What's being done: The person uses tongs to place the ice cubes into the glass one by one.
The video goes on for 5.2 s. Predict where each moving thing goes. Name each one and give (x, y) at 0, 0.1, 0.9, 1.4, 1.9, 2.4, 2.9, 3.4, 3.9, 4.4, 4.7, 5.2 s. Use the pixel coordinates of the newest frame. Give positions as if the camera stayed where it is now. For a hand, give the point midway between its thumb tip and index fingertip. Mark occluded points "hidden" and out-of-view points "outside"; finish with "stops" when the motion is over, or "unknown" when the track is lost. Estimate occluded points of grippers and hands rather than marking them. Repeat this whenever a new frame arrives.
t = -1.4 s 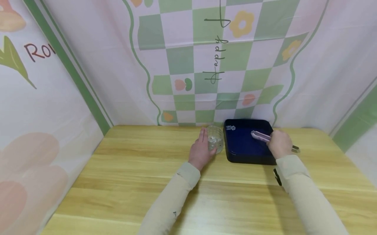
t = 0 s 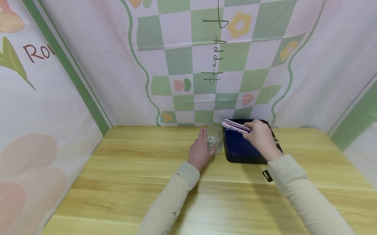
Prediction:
pink tongs: (248, 131) (245, 131) (237, 136) (238, 136) (242, 131) (253, 130) (264, 133) (267, 137) stops
clear ice cube: (224, 123) (221, 123) (214, 134) hidden hidden hidden hidden hidden hidden hidden hidden hidden
right hand: (252, 131) (249, 131) (241, 136) (242, 136) (246, 132) (258, 129) (270, 134) (273, 139) (274, 142) (272, 143) stops

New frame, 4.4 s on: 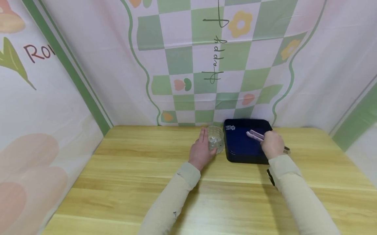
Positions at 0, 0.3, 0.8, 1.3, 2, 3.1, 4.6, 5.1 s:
pink tongs: (266, 139) (266, 139) (267, 139) (268, 137) (253, 131) (237, 137) (250, 130) (256, 134)
clear ice cube: (249, 133) (248, 133) (249, 132) (248, 129) (230, 122) (213, 134) hidden hidden
right hand: (273, 142) (271, 142) (272, 141) (273, 137) (258, 131) (240, 138) (254, 130) (260, 137)

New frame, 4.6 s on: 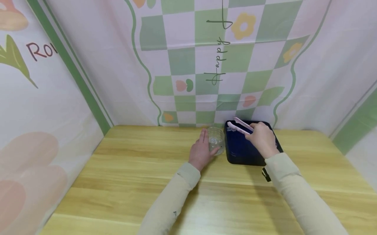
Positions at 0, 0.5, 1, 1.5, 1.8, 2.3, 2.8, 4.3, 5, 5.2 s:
pink tongs: (252, 132) (257, 136) (256, 137) (252, 137) (250, 136) (248, 136) (249, 137) (255, 132) (241, 137) (241, 137)
clear ice cube: (234, 129) (234, 129) (234, 129) (234, 129) (234, 129) (233, 129) (232, 130) (233, 123) (216, 131) (216, 132)
right hand: (255, 131) (261, 138) (260, 140) (258, 139) (256, 138) (254, 138) (254, 138) (259, 132) (245, 137) (244, 137)

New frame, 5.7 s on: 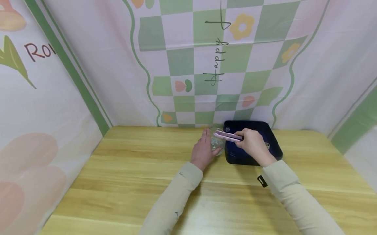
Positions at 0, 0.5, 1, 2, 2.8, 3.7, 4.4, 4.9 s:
pink tongs: (240, 138) (241, 139) (244, 135) (250, 134) (247, 135) (248, 136) (248, 135) (250, 137)
right hand: (243, 139) (244, 139) (247, 135) (255, 134) (252, 135) (253, 135) (251, 135) (254, 137)

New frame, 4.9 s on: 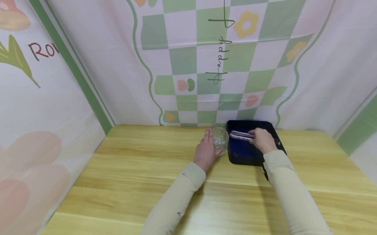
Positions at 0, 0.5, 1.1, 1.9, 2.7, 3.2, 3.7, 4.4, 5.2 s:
pink tongs: (253, 137) (254, 138) (258, 137) (257, 129) (248, 134) (248, 136) (248, 136) (257, 131) (254, 137)
clear ice cube: (232, 133) (233, 134) (235, 132) (231, 123) (220, 131) (221, 134) hidden hidden hidden
right hand: (257, 137) (258, 138) (262, 136) (261, 129) (251, 134) (250, 137) (250, 136) (261, 130) (258, 137)

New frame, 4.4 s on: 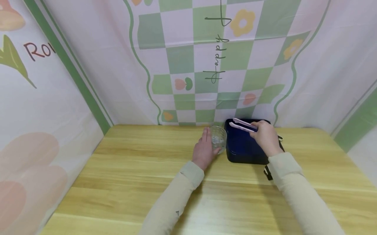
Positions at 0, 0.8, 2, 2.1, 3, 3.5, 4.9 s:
pink tongs: (255, 129) (253, 136) (250, 134) (250, 134) (252, 136) (256, 135) (246, 133)
clear ice cube: hidden hidden (229, 132) (229, 132) (230, 133) (233, 130) (218, 131)
right hand: (259, 129) (256, 136) (253, 133) (252, 134) (255, 136) (260, 134) (249, 133)

